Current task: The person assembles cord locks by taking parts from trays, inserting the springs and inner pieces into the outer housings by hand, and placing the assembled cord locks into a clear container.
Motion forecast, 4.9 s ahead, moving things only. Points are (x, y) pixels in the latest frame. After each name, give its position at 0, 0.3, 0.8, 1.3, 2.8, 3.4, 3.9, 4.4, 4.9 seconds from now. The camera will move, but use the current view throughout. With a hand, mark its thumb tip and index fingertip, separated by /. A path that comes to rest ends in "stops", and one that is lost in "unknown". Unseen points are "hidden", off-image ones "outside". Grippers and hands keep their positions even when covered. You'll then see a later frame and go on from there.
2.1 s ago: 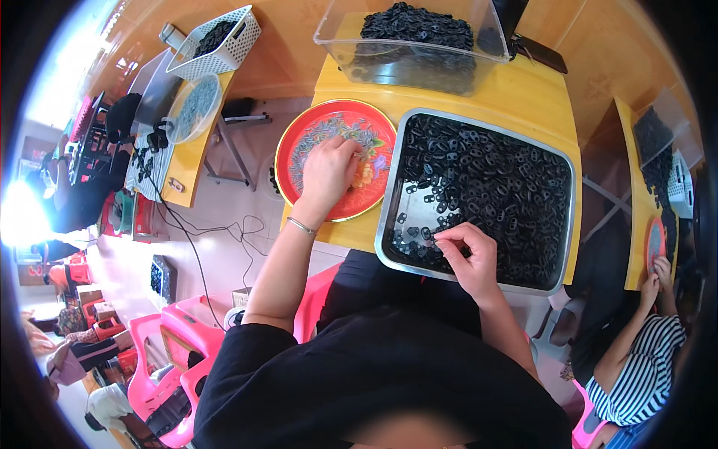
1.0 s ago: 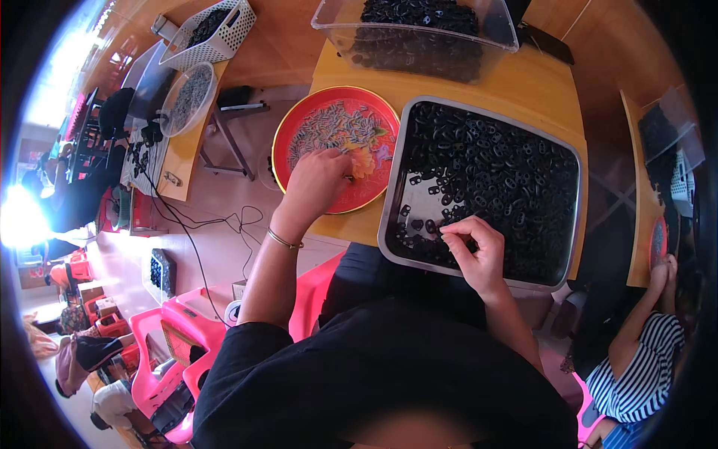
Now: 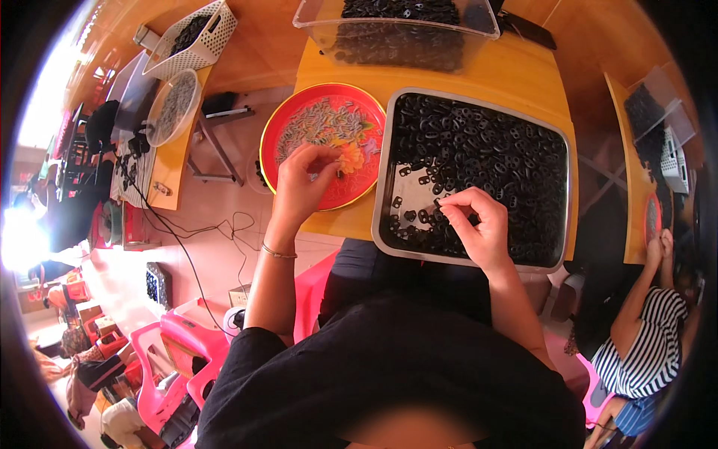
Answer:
small metal spring: (340, 159) (355, 164) (387, 182) (416, 178) (436, 191) (436, 194) (432, 197) (464, 191) (457, 194)
black cord lock inner piece: hidden hidden (419, 178) (426, 178) (443, 189) (442, 192) (438, 199) (468, 191) (463, 195)
left hand: (338, 163)/(337, 153) (351, 166)/(353, 160) (383, 179)/(385, 173) (412, 180)/(410, 164) (433, 189)/(435, 193) (432, 191)/(433, 193) (422, 194)/(423, 189) (381, 173)/(381, 168) (425, 218)/(429, 204)
right hand: (450, 204)/(450, 199) (436, 208)/(436, 203) (433, 180)/(430, 172) (436, 181)/(434, 173) (458, 195)/(455, 187) (452, 197)/(449, 182) (448, 200)/(445, 192) (474, 193)/(470, 183) (468, 197)/(468, 184)

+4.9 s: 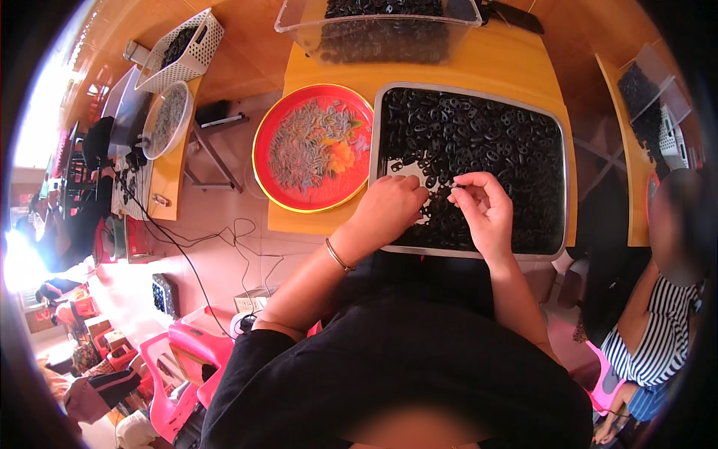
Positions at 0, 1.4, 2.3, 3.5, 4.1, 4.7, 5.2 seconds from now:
black cord lock inner piece: (455, 187) (435, 193) hidden hidden hidden hidden hidden
black cord lock outer housing: hidden (426, 188) (429, 196) (431, 202) (435, 200) (448, 194) (414, 61)
left hand: (420, 213)/(423, 199) (423, 195)/(429, 175) (426, 203)/(433, 181) (427, 201)/(424, 166) (430, 199)/(429, 165) (444, 192)/(444, 161) (408, 62)/(408, 47)
right hand: (461, 189)/(460, 176) (445, 197)/(443, 184) (442, 199)/(445, 191) (436, 210)/(430, 194) (439, 205)/(431, 195) (449, 200)/(439, 187) (488, 186)/(487, 155)

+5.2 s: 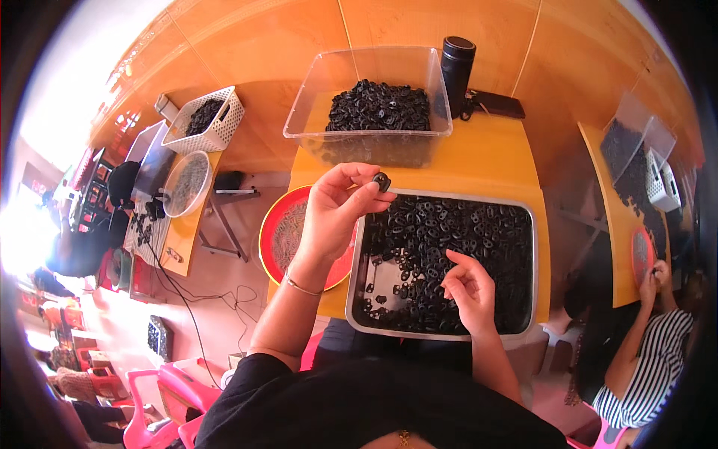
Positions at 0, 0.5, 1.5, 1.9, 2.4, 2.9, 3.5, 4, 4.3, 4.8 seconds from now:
black cord lock outer housing: (381, 182) (382, 178) (292, 99) (265, 77) (263, 87) (257, 88) (273, 33) (380, 298) stops
left hand: (376, 184)/(378, 170) (381, 189)/(378, 164) (300, 113)/(288, 89) (272, 92)/(256, 69) (266, 99)/(254, 77) (260, 102)/(245, 80) (284, 44)/(272, 25) (323, 143)/(325, 145) (329, 232)/(331, 224) (320, 255)/(323, 248)
right hand: (449, 279)/(450, 252) (455, 272)/(455, 250) (447, 278)/(448, 264) (446, 278)/(445, 268) (445, 278)/(443, 270) (445, 278)/(443, 270) (444, 277)/(441, 269) stops

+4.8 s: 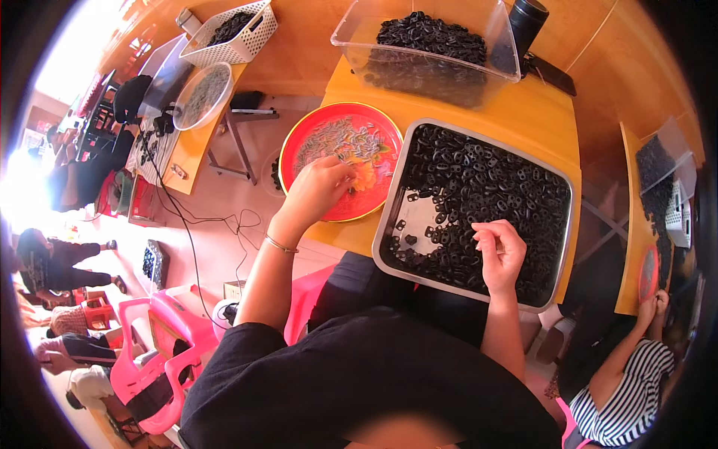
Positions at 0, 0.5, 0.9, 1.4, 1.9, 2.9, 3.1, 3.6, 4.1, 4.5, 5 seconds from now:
small metal spring: hidden hidden (355, 179) (399, 202) (425, 225) (436, 225) (435, 226) (437, 225) (459, 222) (469, 228) (460, 229)
black cord lock inner piece: hidden hidden hidden (411, 236) (435, 226) (443, 227) (440, 229) (443, 225) (464, 224) (474, 228) (465, 229)
left hand: (349, 181)/(353, 173) (349, 189)/(352, 185) (356, 184)/(355, 179) (394, 205)/(398, 196) (421, 225)/(426, 203) (432, 225)/(434, 221) (432, 225)/(434, 224) (436, 225)/(437, 225) (440, 231)/(443, 217) (436, 240)/(441, 225) (435, 228)/(444, 222)
right hand: (485, 227)/(480, 224) (484, 229)/(480, 224) (453, 231)/(454, 223) (422, 241)/(419, 231) (441, 230)/(442, 217) (450, 230)/(450, 218) (450, 232)/(449, 220) (449, 230)/(451, 219) (469, 227)/(466, 218) (481, 231)/(478, 222) (470, 234)/(470, 225)

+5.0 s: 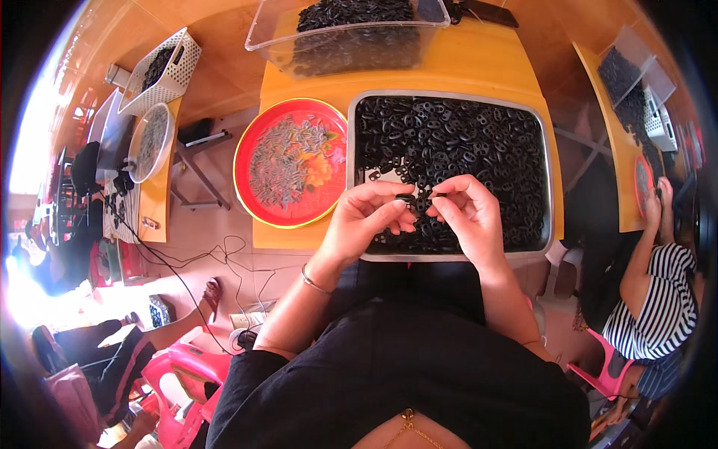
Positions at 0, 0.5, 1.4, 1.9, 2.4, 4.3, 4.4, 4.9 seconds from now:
small metal spring: (430, 196) (422, 199) (425, 201) (424, 197) (414, 202) hidden hidden hidden
black cord lock inner piece: (435, 195) (428, 198) (429, 199) (429, 197) (420, 201) hidden hidden hidden
left hand: (403, 203)/(411, 194) (399, 213)/(402, 197) (400, 200)/(400, 187) (400, 203)/(398, 186) (398, 205)/(394, 188) (405, 212)/(404, 195) (404, 212)/(404, 197) (400, 214)/(395, 189)
right hand: (442, 199)/(440, 189) (435, 200)/(434, 192) (435, 200)/(432, 191) (432, 200)/(428, 186) (427, 204)/(425, 192) (422, 209)/(425, 200) (422, 210)/(425, 202) (412, 219)/(404, 192)

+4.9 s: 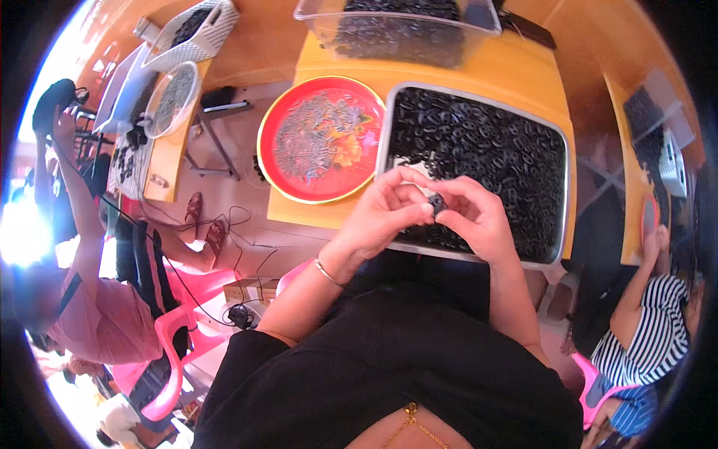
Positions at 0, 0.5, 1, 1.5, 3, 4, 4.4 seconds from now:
black cord lock outer housing: (435, 203) (450, 222) (453, 211) (421, 83) outside hidden hidden
left hand: (431, 205)/(429, 181) (439, 222)/(425, 202) (444, 213)/(430, 196) (416, 86)/(418, 71) outside (336, 153)/(338, 148) (337, 152)/(340, 148)
right hand: (441, 212)/(438, 185) (442, 228)/(443, 212) (447, 219)/(447, 198) (510, 189)/(504, 182) (534, 189)/(524, 191) (509, 189)/(502, 191) (503, 190)/(496, 191)

